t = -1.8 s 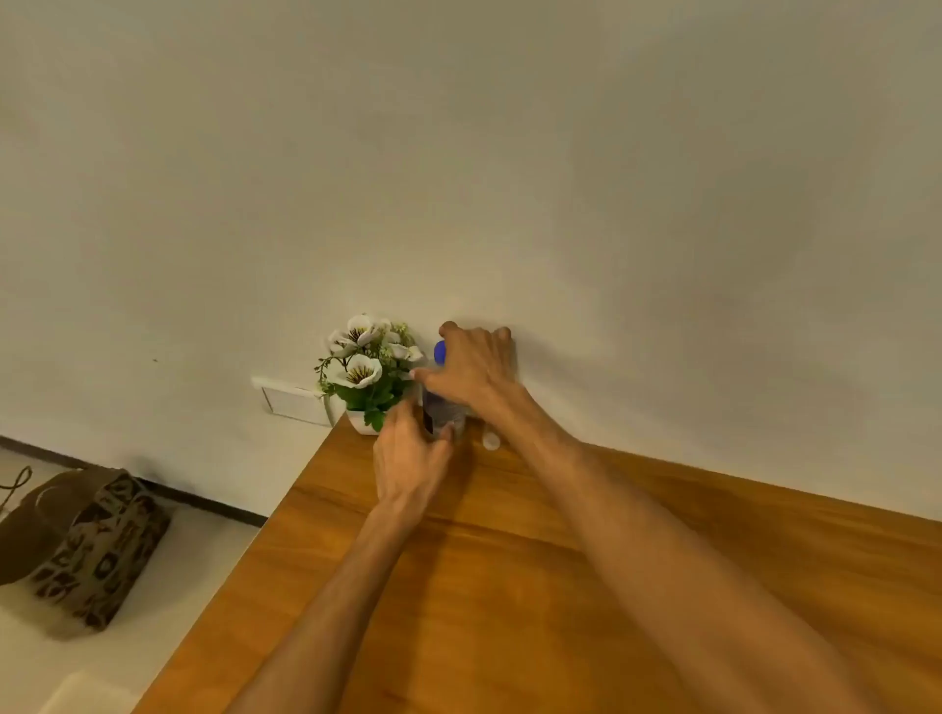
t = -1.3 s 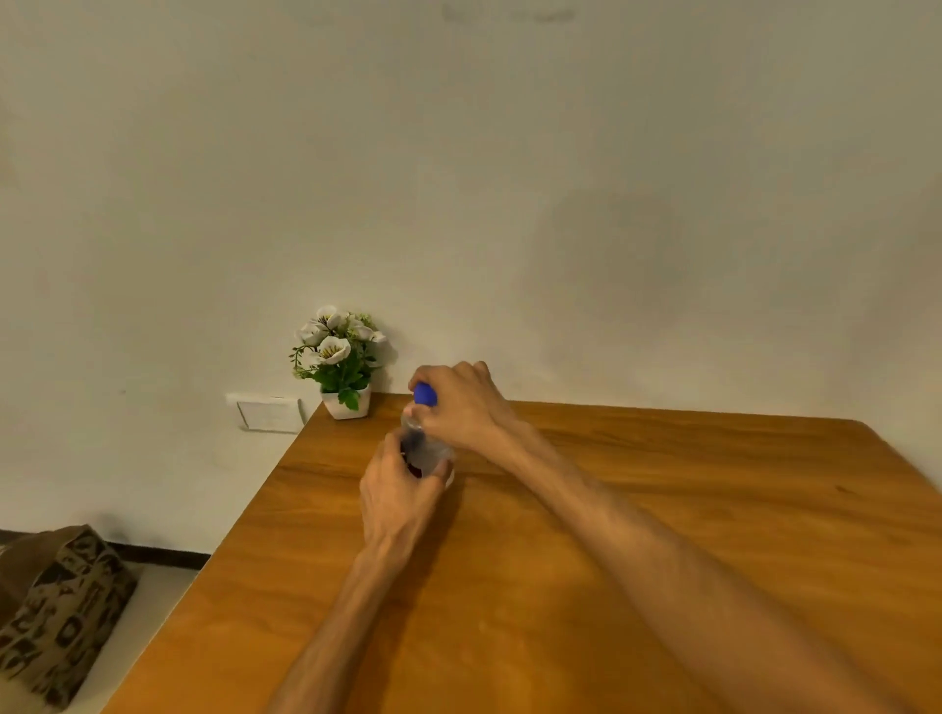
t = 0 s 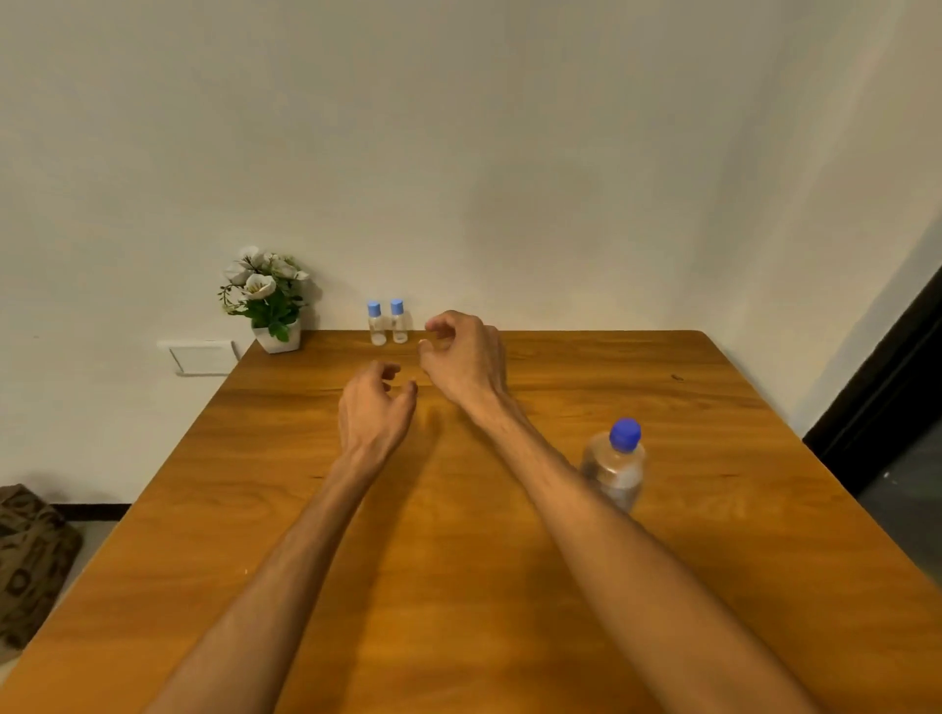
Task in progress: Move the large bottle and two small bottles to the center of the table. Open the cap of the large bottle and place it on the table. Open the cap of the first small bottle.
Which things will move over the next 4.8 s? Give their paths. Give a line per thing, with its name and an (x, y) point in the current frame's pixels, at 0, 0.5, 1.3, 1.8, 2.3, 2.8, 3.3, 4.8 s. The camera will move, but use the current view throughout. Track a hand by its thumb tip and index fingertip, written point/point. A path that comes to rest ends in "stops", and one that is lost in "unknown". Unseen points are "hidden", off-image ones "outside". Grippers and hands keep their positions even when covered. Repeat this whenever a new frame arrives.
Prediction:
large clear bottle: (612, 476) (612, 476) (612, 476) (612, 476) (614, 498) (663, 508) (678, 511) (678, 511)
dark blue cap: (626, 434) (626, 434) (626, 434) (626, 434) (629, 439) (603, 442) (591, 501) (591, 501)
small clear bottle: (399, 328) (393, 316) (493, 515) (501, 523) (508, 530) hidden hidden (542, 554)
small light blue cap: (396, 306) (393, 303) (491, 487) (491, 486) (491, 485) (491, 483) (491, 483) (509, 503)
small clear bottle: (377, 330) (376, 318) (398, 514) stops
small light blue cap: (374, 308) (374, 306) (397, 490) stops
left hand: (415, 376)/(399, 367) (388, 315)/(368, 294) (424, 514)/(394, 482) (581, 505)/(588, 475) (650, 448)/(660, 425) (615, 453)/(604, 430) (572, 492)/(559, 464) (518, 511)/(503, 496)
right hand: (423, 343)/(428, 324) (393, 321)/(402, 302) (479, 516)/(498, 479) (622, 519)/(685, 482) (597, 507)/(634, 455) (640, 517)/(686, 467) (683, 525)/(717, 489) (518, 579)/(551, 523)

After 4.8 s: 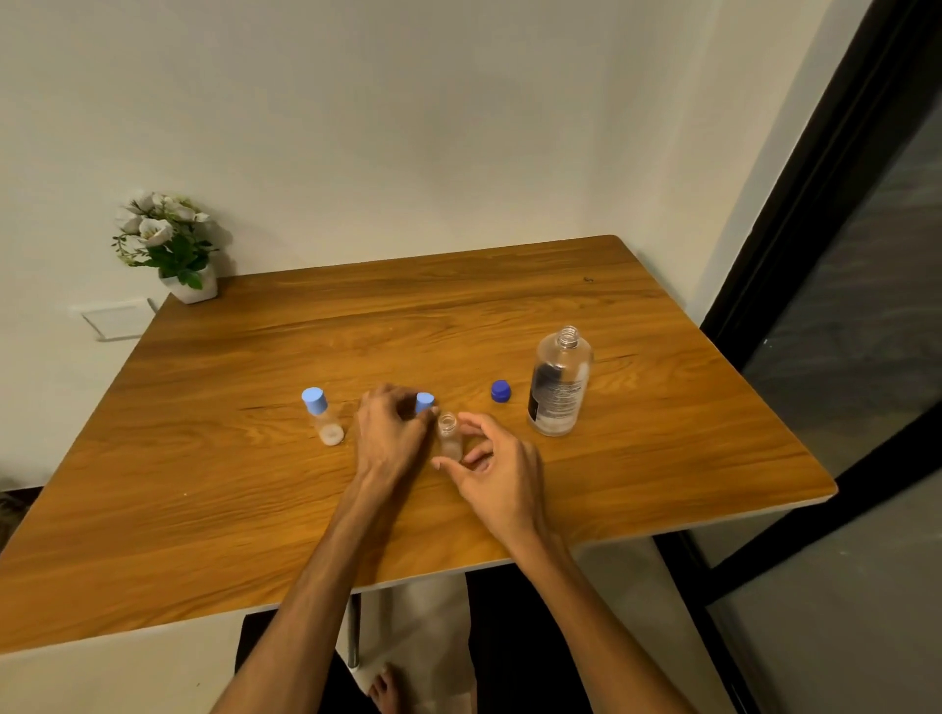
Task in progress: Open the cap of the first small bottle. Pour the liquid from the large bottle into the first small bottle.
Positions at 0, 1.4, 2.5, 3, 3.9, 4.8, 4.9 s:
large clear bottle: (559, 383) (513, 359) (494, 333) stops
small clear bottle: (449, 436) (433, 417) (412, 422) (411, 426) (411, 430) stops
left hand: (434, 409)/(422, 400) (455, 420)/(426, 396) (439, 422)/(402, 400) (435, 426)/(401, 402) (433, 434)/(401, 410) stops
right hand: (431, 459)/(459, 412) (505, 396)/(512, 318) (494, 365)/(477, 297) (496, 362)/(477, 295) stops

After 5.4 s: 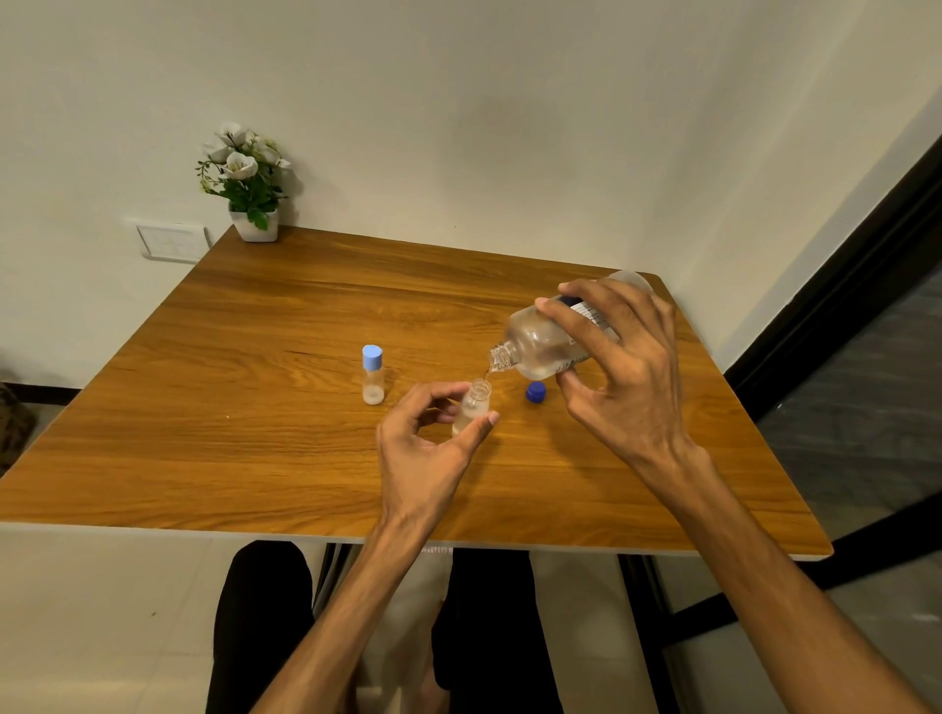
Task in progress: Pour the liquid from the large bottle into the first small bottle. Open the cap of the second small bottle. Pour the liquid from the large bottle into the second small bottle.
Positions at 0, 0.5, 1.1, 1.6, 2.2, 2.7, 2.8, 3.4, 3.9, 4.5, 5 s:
large clear bottle: (567, 330) (565, 334) (560, 344) (589, 390) (605, 410) (605, 410) (605, 410) (605, 410) (605, 410) (605, 410) (597, 393)
small clear bottle: (473, 406) (472, 406) (476, 407) (504, 405) (511, 415) stops
small clear bottle: (374, 387) (374, 387) (374, 387) (374, 387) (374, 387) (373, 380) (378, 382) (419, 415) (463, 413) (531, 399) (523, 408)
small light blue cap: (372, 356) (372, 356) (372, 356) (372, 356) (372, 356) (373, 361) (376, 361) (411, 386) (388, 400) stops
left hand: (492, 414)/(468, 385) (492, 416)/(467, 387) (493, 417)/(470, 388) (516, 420)/(502, 391) (527, 426)/(500, 383) (377, 371)/(385, 341) (372, 375)/(383, 348) (422, 401)/(426, 375) (404, 407)/(381, 388) (541, 414)/(531, 389) (537, 418)/(526, 395)
right hand: (561, 355)/(563, 293) (559, 358)/(559, 297) (555, 370)/(554, 311) (560, 405)/(604, 351) (581, 416)/(664, 386) (382, 389)/(389, 353) (373, 389)/(372, 366) (413, 413)/(410, 411) (444, 423)/(463, 406) (538, 424)/(575, 393) (571, 406)/(625, 367)

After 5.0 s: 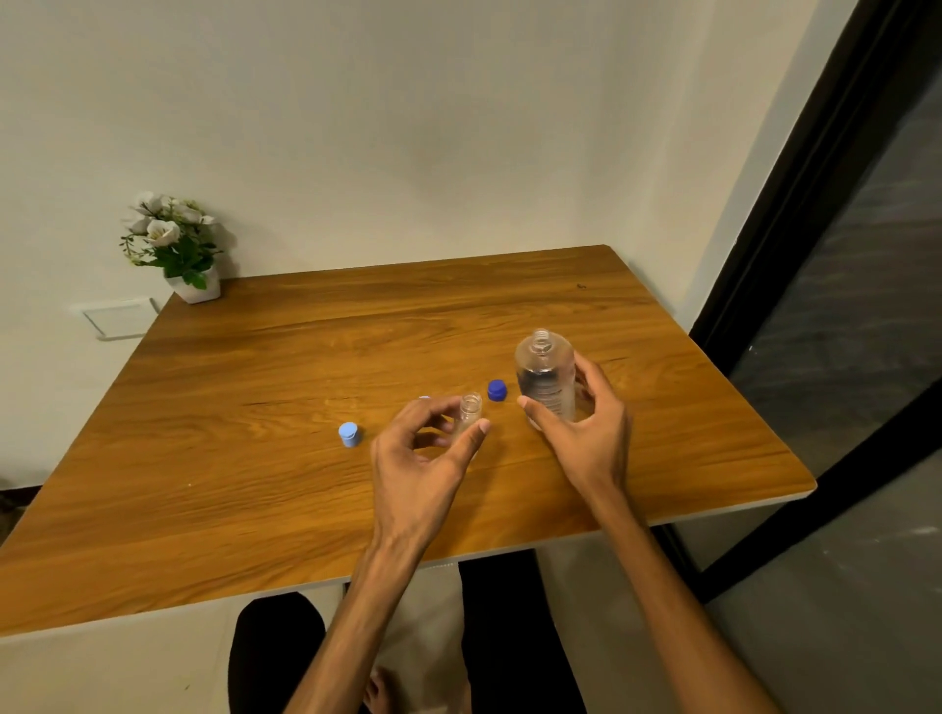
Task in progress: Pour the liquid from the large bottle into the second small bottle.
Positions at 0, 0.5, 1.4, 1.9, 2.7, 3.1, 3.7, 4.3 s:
large clear bottle: (546, 381) (510, 345) (484, 332) (482, 331) (481, 327) (479, 324) stops
small clear bottle: (467, 415) (421, 408) (404, 412) (404, 415) (401, 418) stops
left hand: (481, 422)/(466, 402) (439, 417)/(418, 395) (423, 420)/(399, 394) (423, 424)/(400, 397) (422, 427)/(397, 401) (417, 431)/(395, 405) stops
right hand: (522, 400)/(567, 350) (516, 377)/(509, 306) (493, 354)/(477, 294) (490, 353)/(476, 295) (491, 345)/(474, 290) (490, 342)/(471, 291) stops

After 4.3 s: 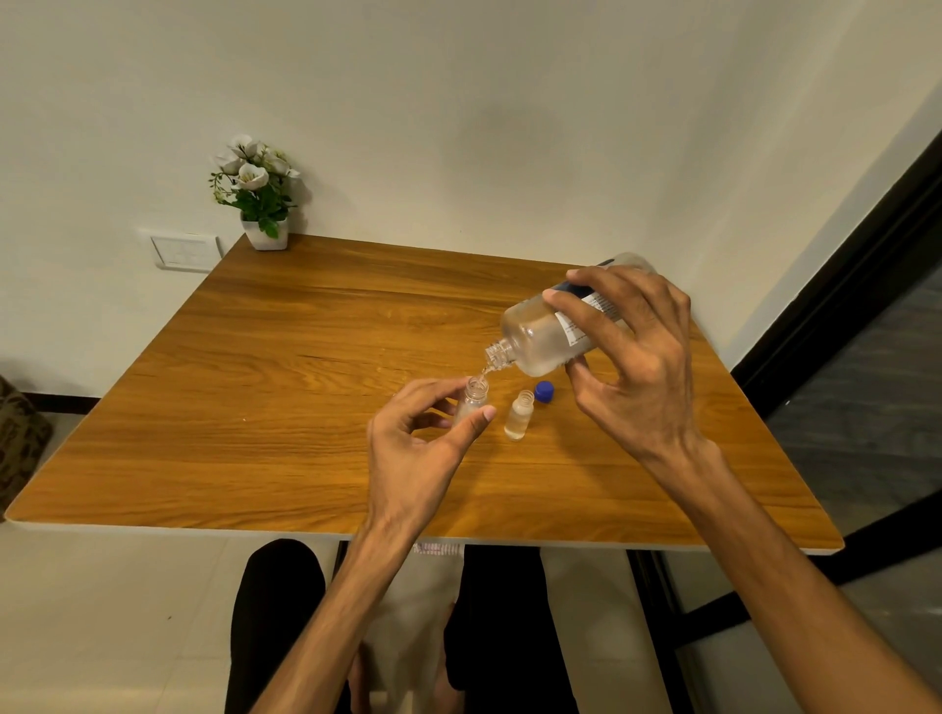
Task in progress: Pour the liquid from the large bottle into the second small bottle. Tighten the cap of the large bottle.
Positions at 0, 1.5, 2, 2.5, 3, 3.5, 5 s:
large clear bottle: (567, 319) (563, 320) (561, 319) (559, 320) (554, 320) (548, 333) (631, 420)
small clear bottle: (473, 397) (471, 400) (470, 400) (470, 400) (467, 400) (466, 401) (498, 408)
left hand: (488, 410)/(468, 382) (487, 412)/(468, 383) (487, 412)/(468, 382) (486, 411)/(469, 382) (484, 412)/(467, 383) (484, 413)/(464, 384) (561, 392)/(552, 376)
right hand: (577, 339)/(570, 282) (570, 337)/(563, 284) (569, 337)/(562, 284) (568, 335)/(556, 285) (561, 336)/(553, 287) (553, 348)/(546, 298) (602, 428)/(655, 395)

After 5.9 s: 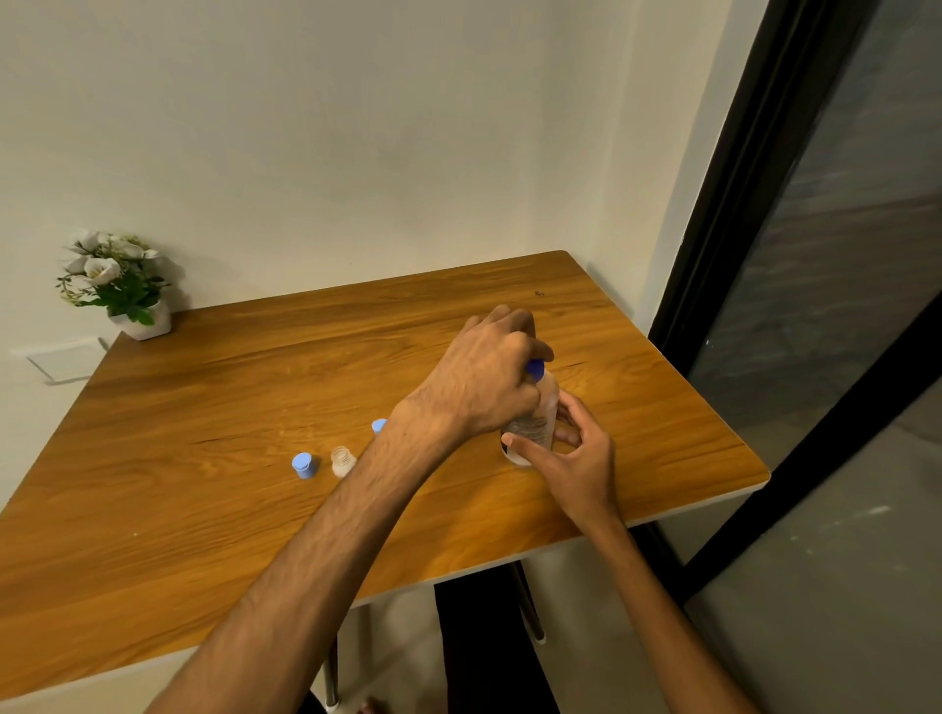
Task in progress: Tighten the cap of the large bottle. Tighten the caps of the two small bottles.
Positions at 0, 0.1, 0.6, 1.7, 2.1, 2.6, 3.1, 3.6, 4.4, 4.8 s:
small light blue cap: (378, 425) (378, 425) (378, 425) hidden hidden (426, 416) (423, 419) stops
small clear bottle: (343, 462) (343, 462) (343, 462) (343, 462) (343, 462) hidden hidden hidden (310, 482) (310, 485)
small light blue cap: (303, 465) (303, 465) (303, 465) (303, 465) (303, 465) (303, 465) (303, 465) (303, 465) (303, 463) (332, 448)
left hand: (540, 371)/(550, 342) (555, 363)/(551, 341) (549, 362)/(545, 340) (462, 363)/(476, 337) (396, 419)/(388, 405) (429, 416)/(423, 417) (435, 429)/(434, 420) (408, 436)/(427, 439) (317, 470)/(310, 450) (347, 452)/(335, 443)
right hand: (505, 436)/(543, 389) (506, 437)/(542, 390) (506, 439)/(541, 388) (531, 424)/(558, 387) (406, 462)/(435, 409) (411, 455)/(429, 418) (426, 456)/(426, 434) (416, 459)/(426, 435) (331, 490)/(349, 443) (339, 486)/(346, 459)

